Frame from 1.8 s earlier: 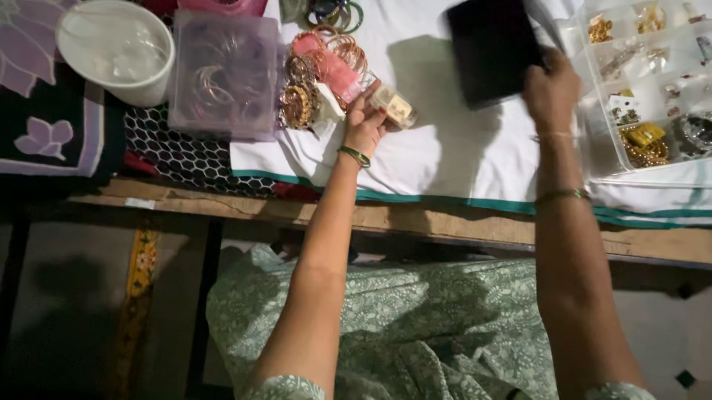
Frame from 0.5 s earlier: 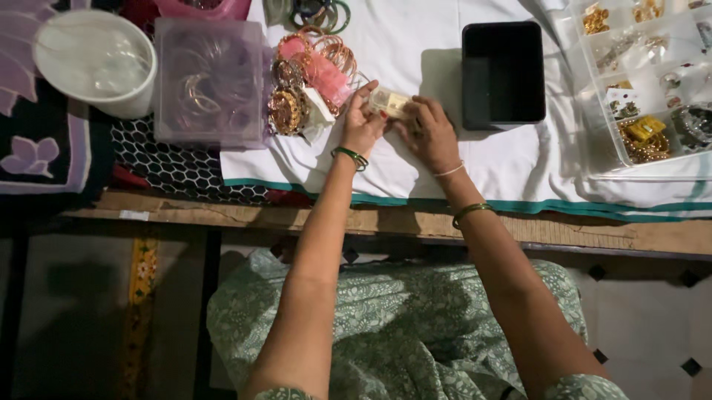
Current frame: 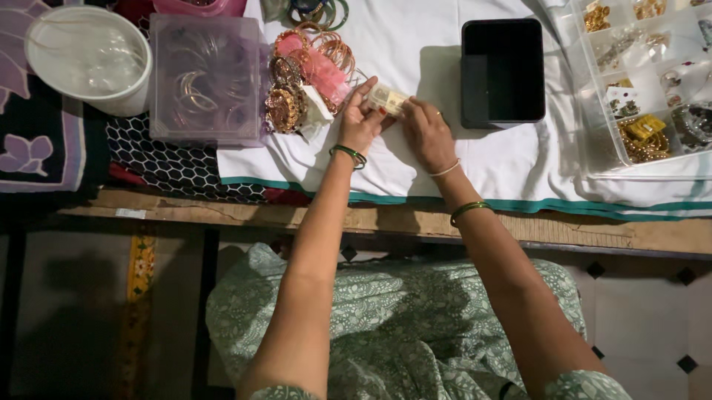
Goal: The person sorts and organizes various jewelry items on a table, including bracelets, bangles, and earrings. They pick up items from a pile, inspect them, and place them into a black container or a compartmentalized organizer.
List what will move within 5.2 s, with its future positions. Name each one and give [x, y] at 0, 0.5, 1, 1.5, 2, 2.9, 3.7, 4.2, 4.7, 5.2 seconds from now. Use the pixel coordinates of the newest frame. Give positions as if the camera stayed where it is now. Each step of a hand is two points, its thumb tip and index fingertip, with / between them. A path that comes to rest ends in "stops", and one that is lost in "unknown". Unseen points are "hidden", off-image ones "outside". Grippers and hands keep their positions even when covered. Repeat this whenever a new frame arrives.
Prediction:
small clear hinged box: [388, 100] [378, 102] [389, 98] [393, 91] [395, 84] [386, 83] [390, 87] [402, 82] [422, 35] [431, 49]
cream earring card: [390, 100] [394, 101] [397, 103] [398, 99] [407, 86] hidden [403, 88] [416, 89] [443, 44] [447, 58]
left hand: [387, 110]/[376, 80] [370, 98]/[376, 82] [384, 115]/[371, 74] [389, 115]/[373, 66] [388, 112]/[372, 67] [380, 93]/[381, 96] [388, 104]/[383, 89] [394, 111]/[379, 56] [417, 68]/[390, 9] [427, 82]/[411, 21]
right hand: [403, 118]/[407, 104] [377, 114]/[381, 110] [389, 79]/[385, 70] [408, 103]/[402, 88] [413, 71]/[414, 66] [393, 96]/[384, 89] [414, 83]/[415, 75] [422, 69]/[421, 58] [489, 43]/[492, 27] [451, 63]/[451, 55]

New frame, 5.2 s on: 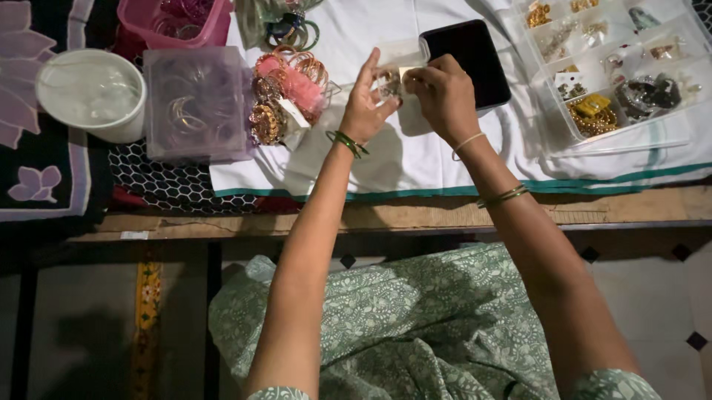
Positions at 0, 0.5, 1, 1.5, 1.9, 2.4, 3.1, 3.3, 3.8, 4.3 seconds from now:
small clear hinged box: [396, 73] [394, 76] [395, 75] [395, 86] [388, 89] [377, 89] [375, 88] [376, 87] [377, 82] [383, 64]
cream earring card: [408, 80] [403, 86] [398, 92] [394, 97] [392, 97] [390, 98] [419, 54] [412, 72] [443, 48] [440, 49]
left hand: [397, 103]/[375, 51] [395, 111]/[371, 62] [393, 111]/[376, 57] [387, 119]/[373, 72] [387, 117]/[370, 69] [376, 114]/[359, 66] [373, 113]/[351, 65] [373, 113]/[352, 64] [378, 112]/[352, 64] [379, 95]/[353, 36]
right hand: [412, 84]/[411, 77] [403, 92]/[392, 78] [392, 91]/[384, 84] [401, 99]/[393, 91] [398, 90]/[387, 82] [400, 86]/[392, 77] [418, 59]/[423, 59] [413, 76]/[426, 64] [445, 57]/[456, 40] [437, 54]/[441, 35]

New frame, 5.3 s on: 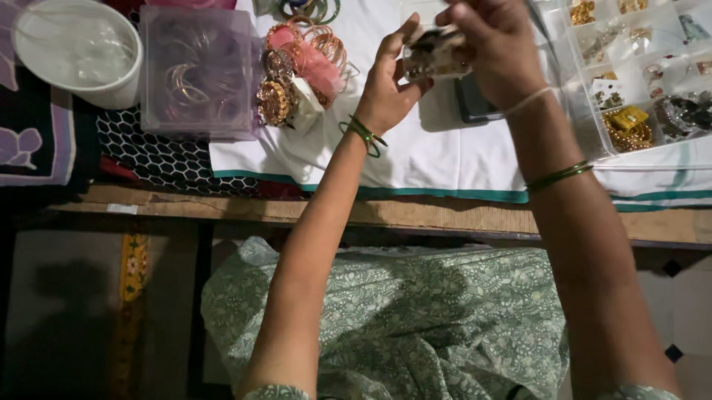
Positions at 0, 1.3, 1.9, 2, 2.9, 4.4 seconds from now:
small clear hinged box: [432, 58] [430, 54] [430, 56] [428, 54] [394, 90] [448, 33]
cream earring card: [441, 47] [423, 64] [428, 70] [427, 69] [399, 88] [444, 31]
small dark cloth: [428, 40] [468, 74] [463, 100] [461, 98] hidden hidden
left hand: [424, 85]/[414, 16] [422, 91]/[412, 24] [418, 82]/[411, 31] [416, 84]/[407, 37] [384, 101]/[388, 78] [379, 99]/[367, 69]
right hand: [452, 11]/[447, 12] [440, 69]/[442, 61] [455, 45]/[459, 22] [454, 44]/[450, 25] [408, 97]/[410, 88] [465, 50]/[472, 40]

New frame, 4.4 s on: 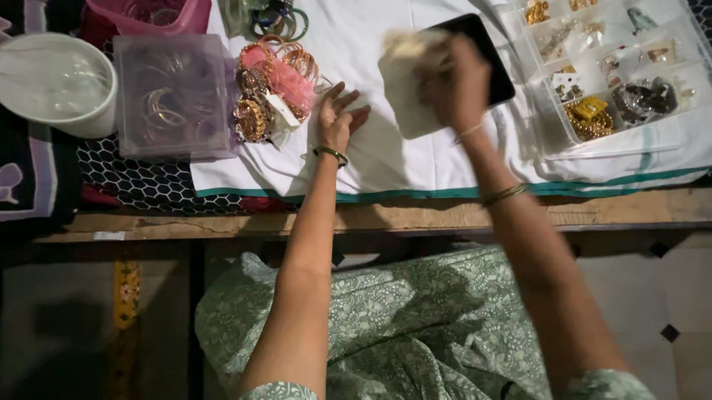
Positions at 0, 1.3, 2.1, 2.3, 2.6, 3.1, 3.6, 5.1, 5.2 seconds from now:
small clear hinged box: [413, 49] [464, 50] stops
cream earring card: [409, 47] [459, 50] stops
small dark cloth: hidden hidden [388, 120] [390, 121] [394, 115] [392, 114] hidden [359, 56] [355, 51]
metal safety pins: [323, 83] [323, 83] [323, 83] [327, 83] [365, 66] [474, 55] [469, 54] [476, 47] [476, 47]
thick ornate gold bangle: [251, 119] [251, 119] [251, 119] [251, 119] [251, 119] [251, 119] [251, 119] [364, 45] [369, 44]
left hand: [354, 113]/[341, 85] [362, 113]/[355, 93] [321, 100]/[314, 78] [321, 87]/[320, 90] [358, 73]/[358, 71] [464, 56]/[465, 58] [453, 49]/[462, 31] [356, 80]/[354, 68] [356, 76]/[360, 66]
right hand: [430, 64]/[436, 54] [431, 108]/[447, 107] [381, 129]/[384, 108] [384, 123]/[385, 114] [391, 123]/[391, 112] [392, 133]/[393, 114] [392, 136]/[391, 123] [380, 73]/[373, 60] [369, 61]/[361, 52]

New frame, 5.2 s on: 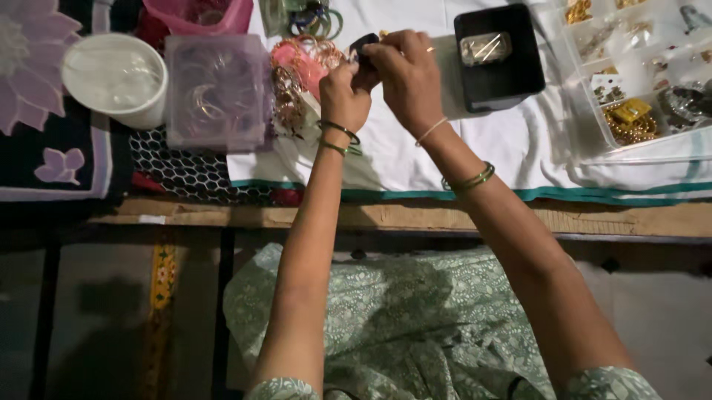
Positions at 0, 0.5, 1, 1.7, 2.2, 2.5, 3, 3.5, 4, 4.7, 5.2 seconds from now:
small dark cloth: [364, 48] [397, 13] [415, 53] [398, 38] [440, 81] [481, 61] [456, 85] [433, 108] [424, 123] stops
thick ornate gold bangle: [380, 42] [395, 48] [402, 19] [425, 23] [424, 38] [480, 31] [494, 42] stops
pair of beaded rose-gold bangles: hidden [289, 105] [289, 105] [289, 105] [289, 105] [289, 105] [289, 105] [287, 105] [297, 56] [252, 25] [274, 67]
left hand: [368, 74]/[372, 64] [386, 69]/[393, 53] [397, 45]/[399, 43] [396, 63]/[404, 53] [417, 65]/[417, 56] [402, 84]/[400, 63] [345, 80]/[344, 65] [297, 108]/[291, 109] [296, 74]/[294, 68] [255, 33]/[253, 31] [286, 77]/[275, 76]
right hand: [378, 58]/[369, 49] [404, 11]/[402, 5] [425, 54]/[422, 46] [414, 31]/[406, 35] [420, 76]/[427, 59] [481, 58]/[477, 49] [499, 51]/[489, 46] [436, 103]/[429, 102] [428, 129]/[419, 118] stops

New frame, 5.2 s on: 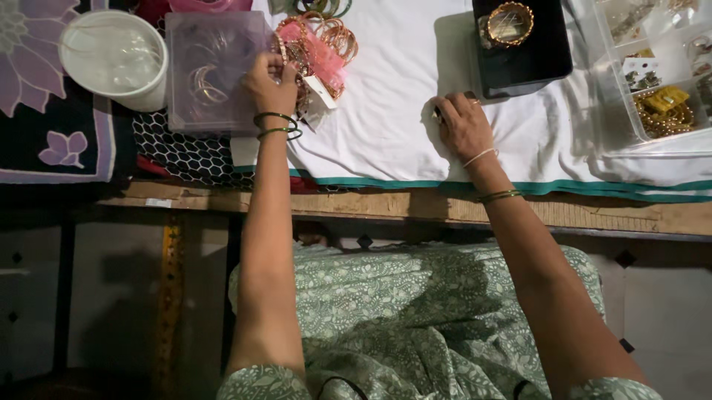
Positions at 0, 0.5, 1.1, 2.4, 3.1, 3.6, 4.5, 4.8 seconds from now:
small dark cloth: [438, 112] [438, 112] [440, 112] [449, 15] [481, 18] [484, 25] [508, 25] [514, 26]
pair of beaded rose-gold bangles: [279, 53] [288, 67] [294, 39] [433, 22] [438, 22] [471, 22] [494, 69] [493, 68]
left hand: [294, 64]/[283, 62] [303, 90]/[299, 81] [294, 46]/[272, 17] [436, 54]/[418, 9] [425, 44]/[430, 44] [455, 53]/[461, 50] [405, 88]/[407, 85] [399, 87]/[402, 84]
right hand: [441, 117]/[433, 103] [441, 118]/[434, 103] [439, 119]/[436, 103] [454, 12]/[441, 15] [472, 21]/[460, 32] [484, 34]/[473, 34] [519, 52]/[521, 56] [533, 36]/[528, 34]

